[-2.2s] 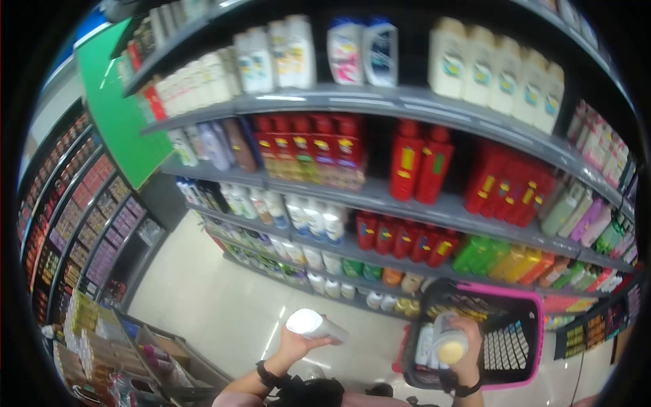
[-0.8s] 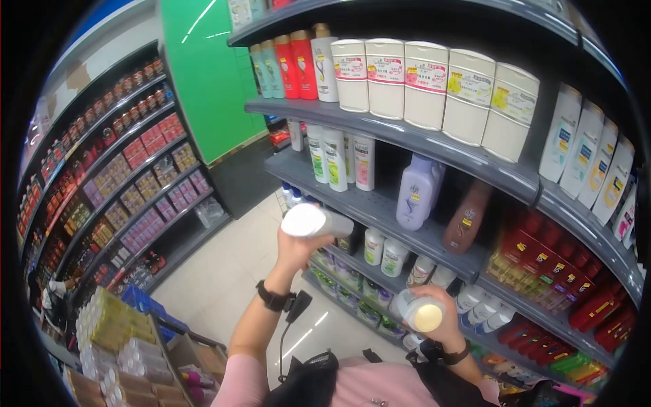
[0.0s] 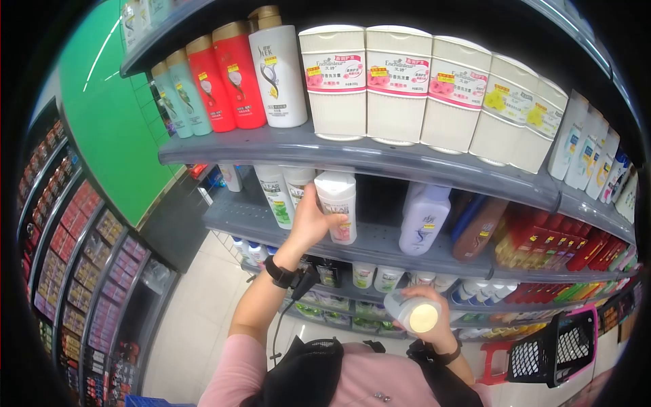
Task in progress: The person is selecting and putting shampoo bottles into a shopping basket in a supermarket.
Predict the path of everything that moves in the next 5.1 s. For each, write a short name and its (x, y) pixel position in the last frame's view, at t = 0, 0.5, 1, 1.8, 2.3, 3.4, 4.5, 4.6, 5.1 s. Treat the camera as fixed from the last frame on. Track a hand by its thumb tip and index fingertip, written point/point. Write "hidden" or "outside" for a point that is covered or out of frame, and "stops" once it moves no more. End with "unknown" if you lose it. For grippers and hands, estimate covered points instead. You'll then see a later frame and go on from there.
white gold-capped Pantene bottle: (411, 310) (417, 303) (437, 307) (425, 314) (385, 315) (205, 202) (233, 181) stops
left hand: (345, 216)/(329, 184) (353, 221)/(331, 201) (357, 233)/(330, 219) (349, 236)/(327, 228) (330, 255)/(314, 245) (190, 331)/(186, 328) (181, 333)/(178, 329) stops
right hand: (396, 322)/(408, 296) (402, 319)/(414, 291) (421, 321)/(431, 294) (412, 329)/(422, 299) (378, 329)/(385, 299) (203, 207)/(216, 186) (235, 196)/(245, 181) stops

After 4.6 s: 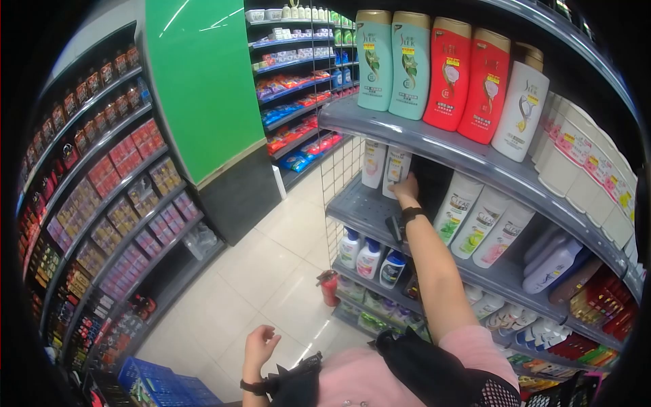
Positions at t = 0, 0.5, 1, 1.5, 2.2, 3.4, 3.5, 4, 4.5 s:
white gold-capped Pantene bottle: (396, 173) (393, 174) (392, 173) (397, 172) (427, 165) hidden hidden hidden hidden
left hand: (278, 337)/(273, 331) (281, 341)/(274, 334) (286, 341)/(278, 333) (287, 339)/(280, 331) (399, 313)/(399, 302) outside unknown
right hand: (388, 187)/(401, 175) (387, 188)/(400, 176) (386, 189)/(400, 175) (390, 188)/(406, 177) (455, 289)/(453, 270) unknown

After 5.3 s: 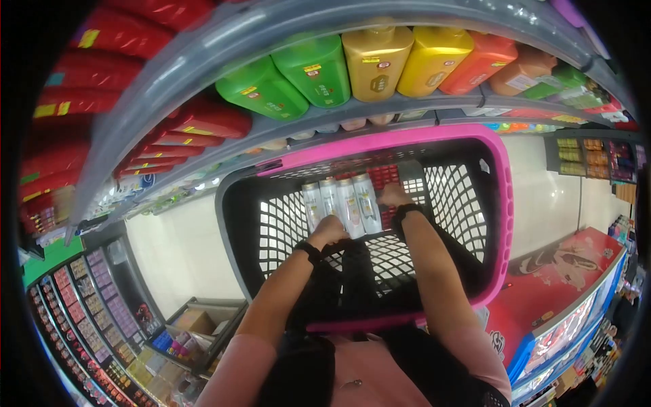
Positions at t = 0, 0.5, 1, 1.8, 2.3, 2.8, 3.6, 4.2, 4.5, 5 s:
white gold-capped Pantene bottle with purple label: (332, 203) (332, 203) (333, 211) (341, 205) (323, 222) (201, 373) (153, 402) (112, 353) (95, 340) (82, 313)
white gold-capped Pantene bottle with dark label: (367, 203) (367, 205) (372, 210) (367, 206) (361, 216) (278, 346) (128, 381) (89, 322) (76, 314) (63, 288)
left hand: (346, 238)/(340, 237) (343, 230)/(335, 220) (341, 227)/(329, 213) (351, 213)/(335, 208) (333, 228)/(328, 220) (215, 386)/(206, 349) (160, 397)/(152, 395) (117, 348)/(113, 349) (98, 332)/(95, 336) (84, 308)/(81, 310)
right hand: (377, 201)/(384, 199) (362, 211)/(375, 199) (366, 211)/(370, 205) (364, 204)/(363, 199) (361, 226)/(361, 218) (300, 352)/(282, 318) (137, 383)/(124, 374) (94, 325)/(87, 318) (78, 313)/(73, 311) (64, 286)/(60, 286)

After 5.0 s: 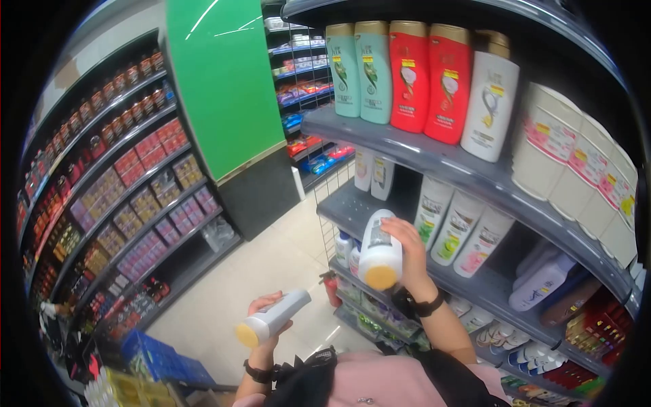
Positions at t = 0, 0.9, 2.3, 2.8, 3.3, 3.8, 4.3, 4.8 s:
white gold-capped Pantene bottle with purple label: (274, 316) (327, 200) (371, 184) (373, 185) stops
white gold-capped Pantene bottle with dark label: (380, 249) (373, 174) hidden hidden hidden hidden hidden hidden
left hand: (295, 321)/(271, 302) (327, 206)/(324, 180) (361, 192)/(357, 172) (368, 203)/(356, 184) (364, 202)/(353, 184) (358, 202)/(351, 185) (367, 200)/(352, 179) (367, 202)/(353, 182)
right hand: (380, 250)/(384, 229) (366, 181)/(384, 167) (376, 198)/(390, 186) stops

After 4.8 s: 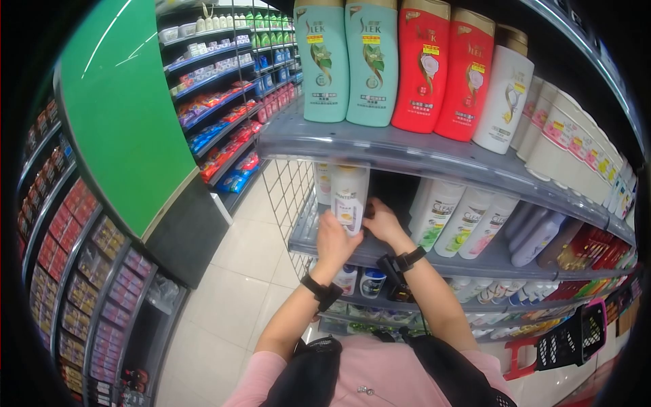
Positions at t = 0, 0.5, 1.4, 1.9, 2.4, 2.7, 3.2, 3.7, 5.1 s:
white gold-capped Pantene bottle with pink label: hidden hidden hidden hidden hidden hidden hidden (611, 313) (595, 322)
left hand: (359, 232)/(334, 213) (359, 237)/(335, 213) (367, 236)/(344, 214) (472, 351)/(470, 340) (560, 368)/(563, 359) (572, 364)/(575, 357) (594, 333)/(595, 328) (601, 321)/(600, 317) (606, 324)/(604, 322)
right hand: (360, 221)/(369, 201) (362, 220)/(371, 203) (433, 288)/(436, 262) (539, 362)/(544, 350) (563, 400)/(569, 392) (569, 404)/(573, 399) (602, 362)/(604, 360) (615, 330)/(616, 327) (596, 331)/(590, 325)

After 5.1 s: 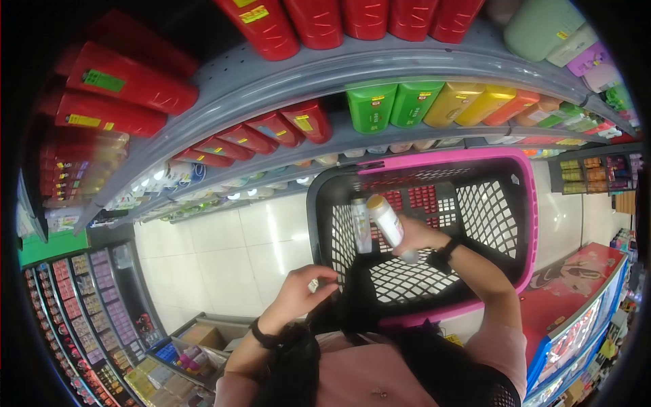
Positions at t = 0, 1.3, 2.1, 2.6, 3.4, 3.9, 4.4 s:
white gold-capped Pantene bottle with pink label: (391, 226) (216, 327) (144, 352) (151, 387) (107, 339) (92, 303) (81, 284)
white gold-capped Pantene bottle: (361, 225) (362, 223) (177, 366) (129, 349) (84, 304) (72, 283) (63, 256)
left hand: (335, 288)/(333, 275) (233, 338)/(221, 320) (152, 363)/(142, 349) (154, 389)/(147, 384) (107, 337)/(102, 337) (92, 303)/(87, 301) (82, 284)/(77, 282)
right hand: (395, 255)/(392, 222) (358, 238)/(367, 231) (192, 362)/(171, 355) (139, 355)/(126, 344) (89, 308)/(81, 302) (74, 285)/(68, 280) (64, 257)/(59, 253)

